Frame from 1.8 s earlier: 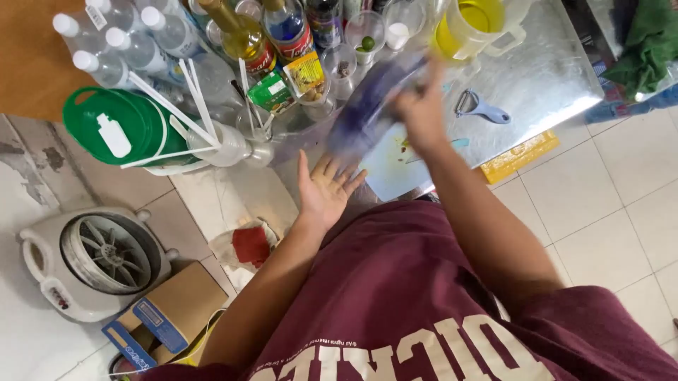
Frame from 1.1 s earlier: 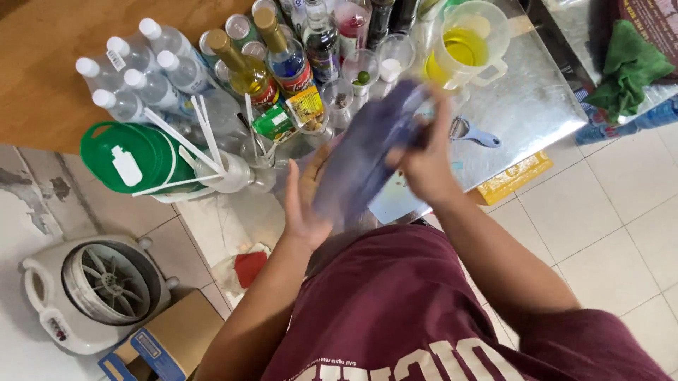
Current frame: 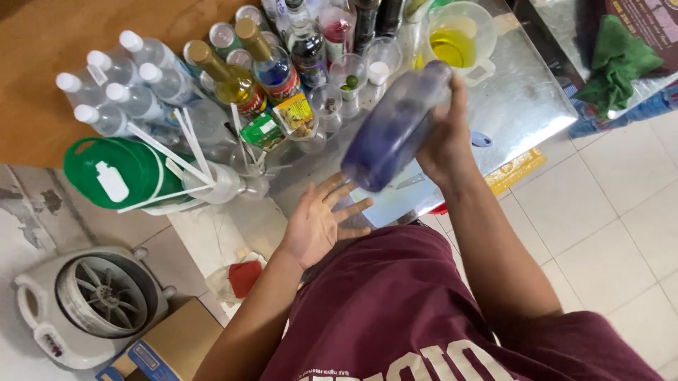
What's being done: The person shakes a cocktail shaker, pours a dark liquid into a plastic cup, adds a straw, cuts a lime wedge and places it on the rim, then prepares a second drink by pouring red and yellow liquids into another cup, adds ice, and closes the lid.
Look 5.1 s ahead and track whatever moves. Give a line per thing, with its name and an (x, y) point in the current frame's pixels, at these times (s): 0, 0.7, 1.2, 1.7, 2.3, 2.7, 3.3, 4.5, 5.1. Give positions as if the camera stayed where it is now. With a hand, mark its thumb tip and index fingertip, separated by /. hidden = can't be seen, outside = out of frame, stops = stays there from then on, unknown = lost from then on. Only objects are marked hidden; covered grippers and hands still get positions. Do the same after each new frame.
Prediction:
clear plastic cocktail shaker: (397, 127) (377, 157) (396, 151) (392, 169) (381, 173) (377, 169) (399, 165) (504, 26) (462, 37)
left hand: (312, 182)/(346, 177) (323, 190)/(359, 189) (323, 180)/(350, 173) (335, 192)/(360, 188) (331, 195)/(351, 187) (360, 213)/(348, 179) (334, 187)/(350, 182) (252, 182)/(245, 101) (246, 187)/(251, 99)
right hand: (456, 76)/(402, 85) (395, 147)/(418, 98) (410, 150)/(443, 99) (401, 167)/(429, 114) (395, 168)/(423, 115) (356, 199)/(390, 140) (373, 184)/(442, 131) (559, 5)/outside (513, 22)/outside

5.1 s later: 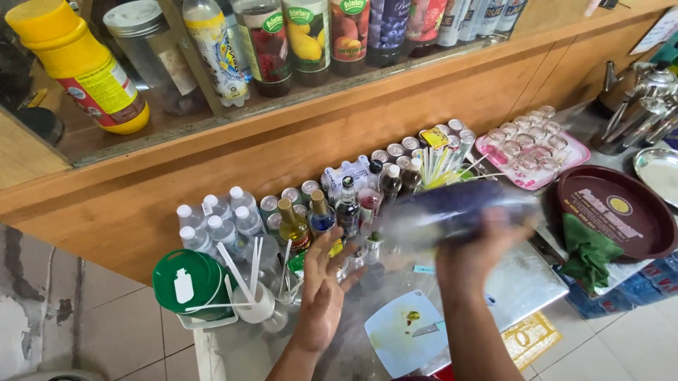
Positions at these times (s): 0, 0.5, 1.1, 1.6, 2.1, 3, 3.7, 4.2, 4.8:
clear plastic cocktail shaker: (456, 215) (415, 274) (372, 275) (358, 246) (370, 252) (417, 259) (383, 264) (392, 261) (378, 280)
small clear shaker cap: hidden (420, 212) hidden hidden hidden hidden hidden hidden (381, 275)
left hand: (327, 282)/(330, 234) (359, 285)/(364, 258) (387, 302)/(354, 252) (343, 269)/(275, 222) (314, 267)/(311, 271) (411, 306)/(371, 255) (363, 272)/(329, 267) (385, 290)/(342, 264) (392, 300)/(347, 261)
right hand: (482, 211)/(528, 201) (424, 247)/(427, 203) (392, 250)/(390, 211) (381, 283)/(391, 231) (369, 262)/(411, 223) (461, 259)/(437, 242) (433, 265)/(432, 262) (436, 259)/(440, 251) (408, 259)/(390, 260)

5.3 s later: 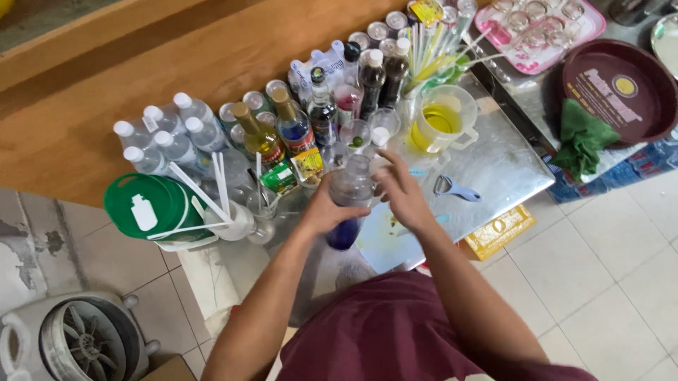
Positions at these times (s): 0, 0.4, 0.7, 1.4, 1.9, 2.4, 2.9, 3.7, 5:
clear plastic cocktail shaker: (349, 201) (361, 213) (351, 213) (285, 273) (276, 274) stops
small clear shaker cap: (358, 167) (370, 167) (363, 162) (365, 191) (366, 203) stops
bunch of white wrapped straws: (210, 194) (210, 194) (210, 194) (210, 194) (210, 194) (206, 196) (189, 211) (305, 155) (269, 185)
clear plastic cup: hidden hidden hidden hidden hidden hidden hidden (220, 217) (202, 286)
left hand: (376, 214)/(348, 173) (376, 242)/(379, 196) (366, 249)/(347, 185) (313, 274)/(264, 262) (276, 320)/(217, 294) (210, 353)/(192, 334) (208, 301)/(191, 285) (240, 228)/(203, 206) (227, 289)/(177, 274)
right hand: (379, 170)/(380, 148) (352, 177)/(355, 173) (359, 173)/(354, 153) (343, 210)/(348, 180) (203, 241)/(221, 166) (219, 215)/(219, 203) (208, 229)/(207, 211) (267, 168)/(271, 168) (298, 228)/(278, 213)

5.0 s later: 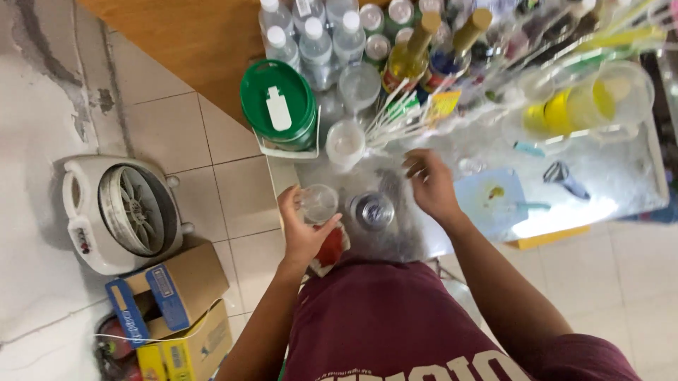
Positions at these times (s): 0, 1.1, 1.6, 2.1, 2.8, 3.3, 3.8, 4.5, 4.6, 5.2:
clear plastic cocktail shaker: (372, 212) (528, 143) outside outside outside outside outside outside outside outside
clear plastic cup: (317, 204) (462, 173) (621, 150) (616, 138) (627, 126) (643, 103) outside outside outside outside
left hand: (339, 214)/(296, 185) (478, 194)/(444, 140) (637, 172)/(611, 109) (635, 168)/(599, 90) (648, 159)/(599, 68) (669, 133)/(627, 1) outside outside outside outside
right hand: (418, 176)/(407, 155) (504, 168)/(578, 112) (671, 75)/outside outside outside outside outside outside outside outside

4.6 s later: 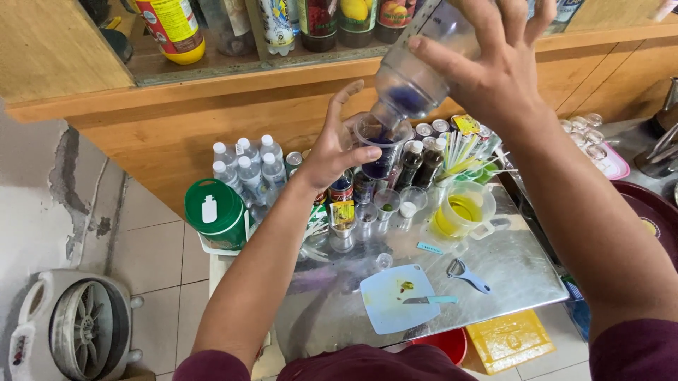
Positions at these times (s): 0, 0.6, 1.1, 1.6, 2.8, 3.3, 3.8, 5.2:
clear plastic cocktail shaker: (429, 55) (435, 64) (429, 73) (420, 92) (427, 155) (418, 211) (409, 222) (410, 217)
clear plastic cup: (380, 145) (378, 158) (375, 165) (371, 176) (373, 177) (358, 266) (375, 236) (367, 195)
left hand: (378, 149)/(363, 85) (376, 163)/(365, 96) (370, 172)/(361, 106) (366, 181)/(358, 116) (377, 199)/(356, 132) (374, 281)/(346, 239) (394, 247)/(354, 217) (382, 215)/(353, 163)
right hand: (406, 55)/(415, 42) (401, 64)/(412, 67) (385, 85)/(400, 92) (379, 97)/(398, 109) (402, 182)/(443, 134) (402, 238)/(432, 211) (394, 240)/(431, 217) (407, 213)/(419, 208)

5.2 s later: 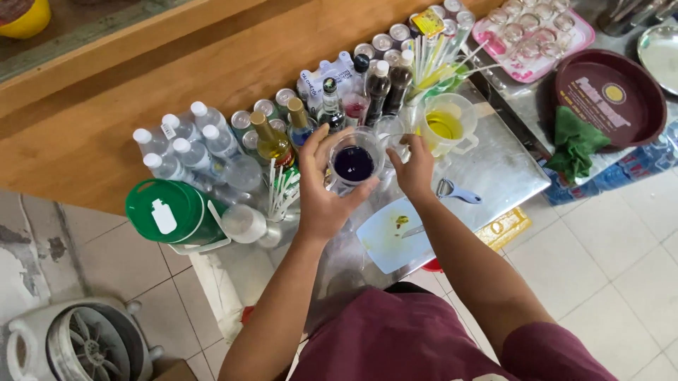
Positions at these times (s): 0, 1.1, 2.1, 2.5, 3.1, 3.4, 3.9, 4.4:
clear plastic cup: (354, 162) (433, 173) (364, 223) (290, 260) (280, 233) (286, 246) (327, 243) (336, 236)
single white straw: hidden hidden hidden (293, 199) (293, 218) (297, 210) (335, 216) (338, 210)
left hand: (378, 181)/(325, 126) (441, 182)/(400, 161) (382, 223)/(343, 222) (318, 258)/(277, 256) (305, 238)/(269, 225) (310, 251)/(275, 235) (344, 248)/(320, 229) (357, 255)/(317, 248)
right hand: (388, 151)/(401, 143) (466, 137)/(476, 124) (353, 184)/(346, 167) (308, 192)/(306, 186) (305, 202)/(309, 195) (312, 234)/(312, 206) (386, 214)/(385, 201) (432, 241)/(425, 215)

